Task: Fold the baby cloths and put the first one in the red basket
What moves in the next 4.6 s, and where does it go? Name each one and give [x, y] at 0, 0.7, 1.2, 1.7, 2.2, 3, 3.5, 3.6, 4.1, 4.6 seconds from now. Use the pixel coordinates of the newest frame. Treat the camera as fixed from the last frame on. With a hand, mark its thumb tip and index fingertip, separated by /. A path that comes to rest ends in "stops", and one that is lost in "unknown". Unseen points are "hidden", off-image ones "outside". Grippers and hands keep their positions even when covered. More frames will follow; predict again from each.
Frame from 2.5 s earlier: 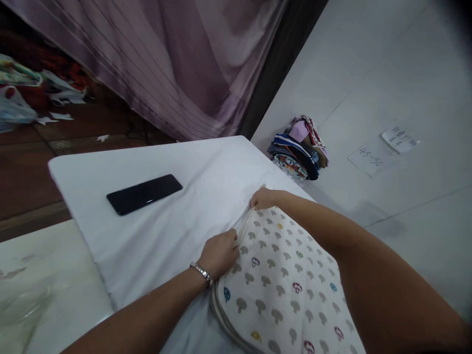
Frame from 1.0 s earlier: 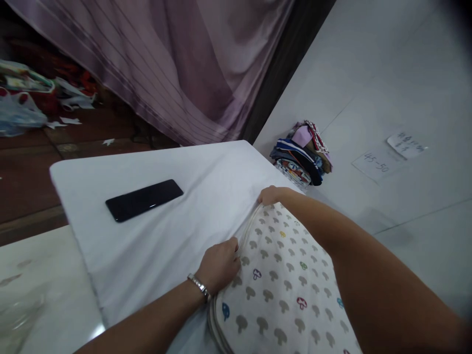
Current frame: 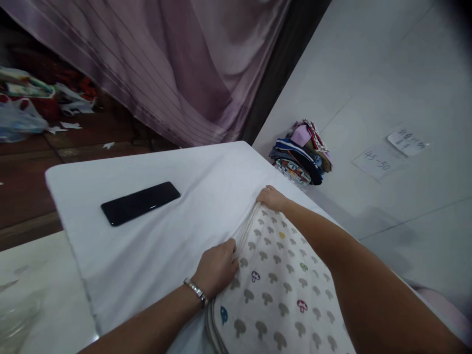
right hand: [261, 202]/[258, 203] [266, 203]/[261, 199] [264, 203]/[259, 191] [269, 193]/[265, 192] [265, 197]/[260, 196] [264, 195]/[259, 194] [267, 191]/[266, 190] [266, 191]/[265, 192] [265, 190]/[266, 189] [261, 201]/[264, 194]

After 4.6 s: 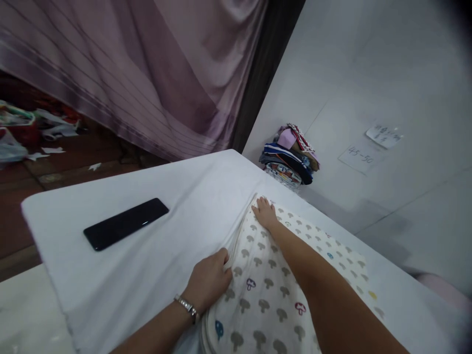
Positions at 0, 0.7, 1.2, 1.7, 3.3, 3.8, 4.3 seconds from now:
white mushroom-print baby cloth: [291, 273] [313, 294] [306, 286] [318, 302] [322, 309] [333, 318] [333, 320]
left hand: [226, 270]/[226, 268] [227, 264]/[224, 263] [234, 260]/[226, 258] [236, 258]/[228, 255] [220, 294]/[213, 288] [230, 314]/[213, 311] [224, 320]/[211, 312]
right hand: [254, 207]/[257, 200] [239, 249]/[243, 233] [253, 337]/[254, 299] outside unknown

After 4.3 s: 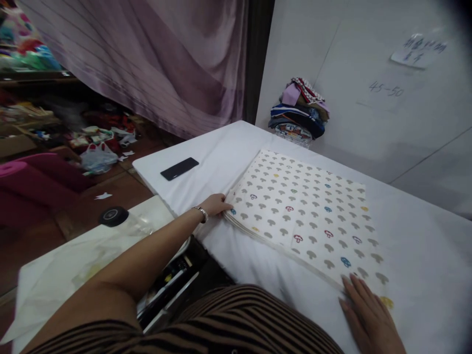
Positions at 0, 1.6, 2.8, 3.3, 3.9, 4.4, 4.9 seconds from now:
white mushroom-print baby cloth: [304, 207] [304, 201] [288, 200] [286, 197] [282, 192] [318, 208] [340, 213]
right hand: [347, 309]/[346, 282] [330, 261]/[319, 247] [265, 139]/[266, 144] unknown

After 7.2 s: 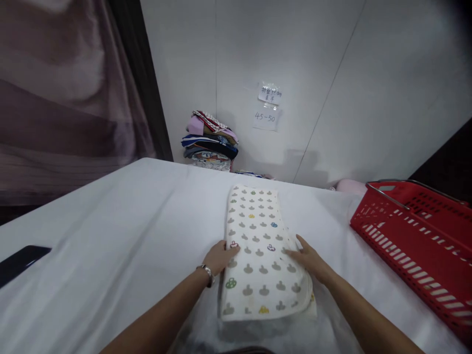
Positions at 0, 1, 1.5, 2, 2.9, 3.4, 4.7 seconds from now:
white mushroom-print baby cloth: [260, 246] [211, 243] [210, 243] [220, 255] [226, 255] [230, 264] [224, 263]
left hand: [238, 247]/[234, 249] [177, 229]/[169, 234] [179, 226]/[174, 220] [207, 223]/[209, 215] [243, 310]/[254, 275] [218, 319]/[225, 290] [201, 291]/[200, 291]
right hand: [289, 250]/[297, 235] [274, 206]/[273, 203] [273, 225]/[276, 224] [303, 249]/[302, 249] [294, 221]/[283, 226] [300, 272]/[302, 254] [236, 303]/[231, 291]

